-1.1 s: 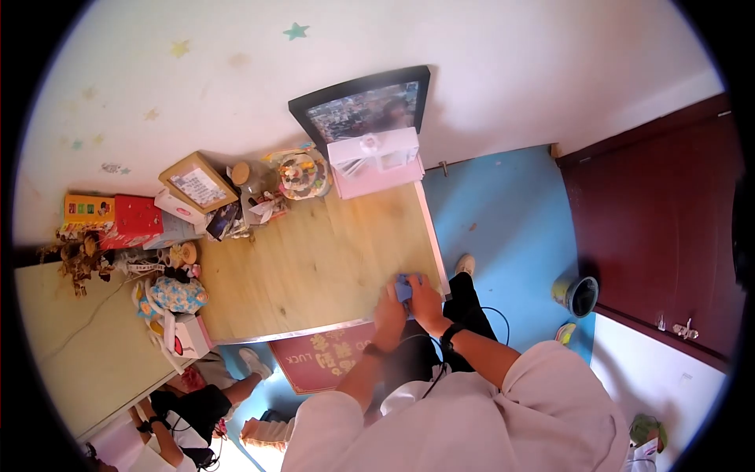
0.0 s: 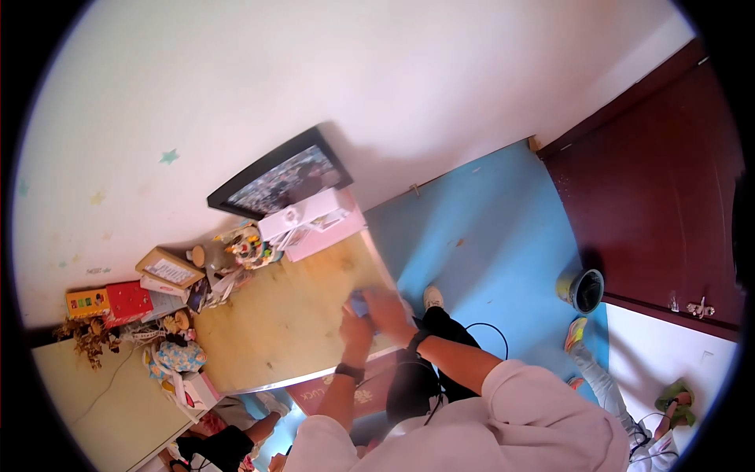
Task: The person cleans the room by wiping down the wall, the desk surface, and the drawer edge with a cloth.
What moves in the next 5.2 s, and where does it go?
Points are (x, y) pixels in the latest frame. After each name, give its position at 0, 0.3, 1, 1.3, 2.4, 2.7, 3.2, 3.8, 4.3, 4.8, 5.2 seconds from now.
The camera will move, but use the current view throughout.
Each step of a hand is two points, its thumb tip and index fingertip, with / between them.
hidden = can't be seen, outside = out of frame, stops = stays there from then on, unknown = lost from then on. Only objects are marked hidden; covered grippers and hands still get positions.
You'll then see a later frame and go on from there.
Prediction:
blue cloth: (359, 304) (364, 290) (371, 335) (362, 300) (331, 336) (293, 338) (332, 347) (321, 341) (337, 328) (262, 330) (236, 360)
left hand: (369, 313)/(354, 303) (375, 298)/(356, 290) (383, 336)/(363, 331) (376, 306)/(356, 297) (338, 350)/(318, 329) (303, 344)/(286, 334) (336, 354)/(322, 336) (330, 348)/(316, 338) (345, 344)/(327, 323) (271, 342)/(255, 326) (246, 367)/(233, 357)
right hand: (369, 305)/(367, 296) (375, 295)/(374, 287) (382, 333)/(377, 327) (374, 300)/(368, 289) (336, 344)/(329, 330) (303, 343)/(294, 332) (339, 353)/(334, 341) (330, 346)/(325, 334) (343, 336)/(338, 323) (268, 334)/(264, 325) (241, 361)/(237, 354)

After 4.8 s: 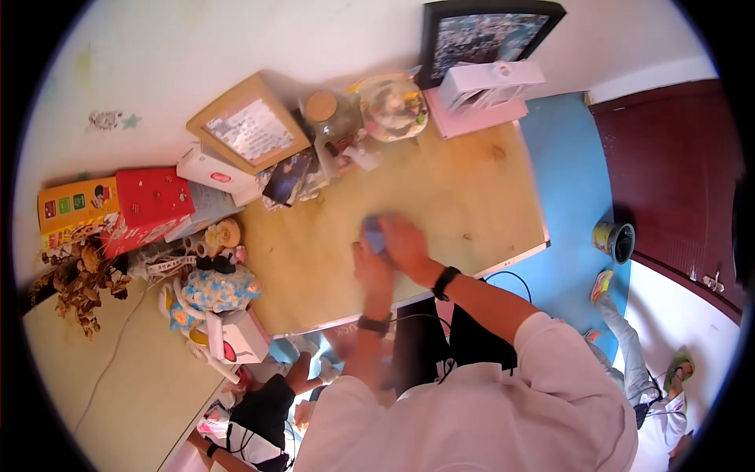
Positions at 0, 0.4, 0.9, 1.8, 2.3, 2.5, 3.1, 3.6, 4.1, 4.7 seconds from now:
blue cloth: (375, 234) (320, 282) (326, 235) (323, 308) (387, 295) (427, 285) (530, 262) (572, 252) hidden hidden
left hand: (383, 250)/(362, 228) (334, 291)/(312, 280) (339, 245)/(317, 226) (339, 317)/(315, 302) (401, 305)/(380, 291) (433, 295)/(413, 277) (527, 263)/(519, 253) (570, 260)/(573, 234) unknown
right hand: (386, 238)/(383, 224) (331, 284)/(325, 273) (339, 239)/(333, 225) (336, 313)/(331, 303) (400, 302)/(395, 287) (437, 292)/(434, 275) (530, 262)/(532, 247) (577, 255)/(568, 240) unknown

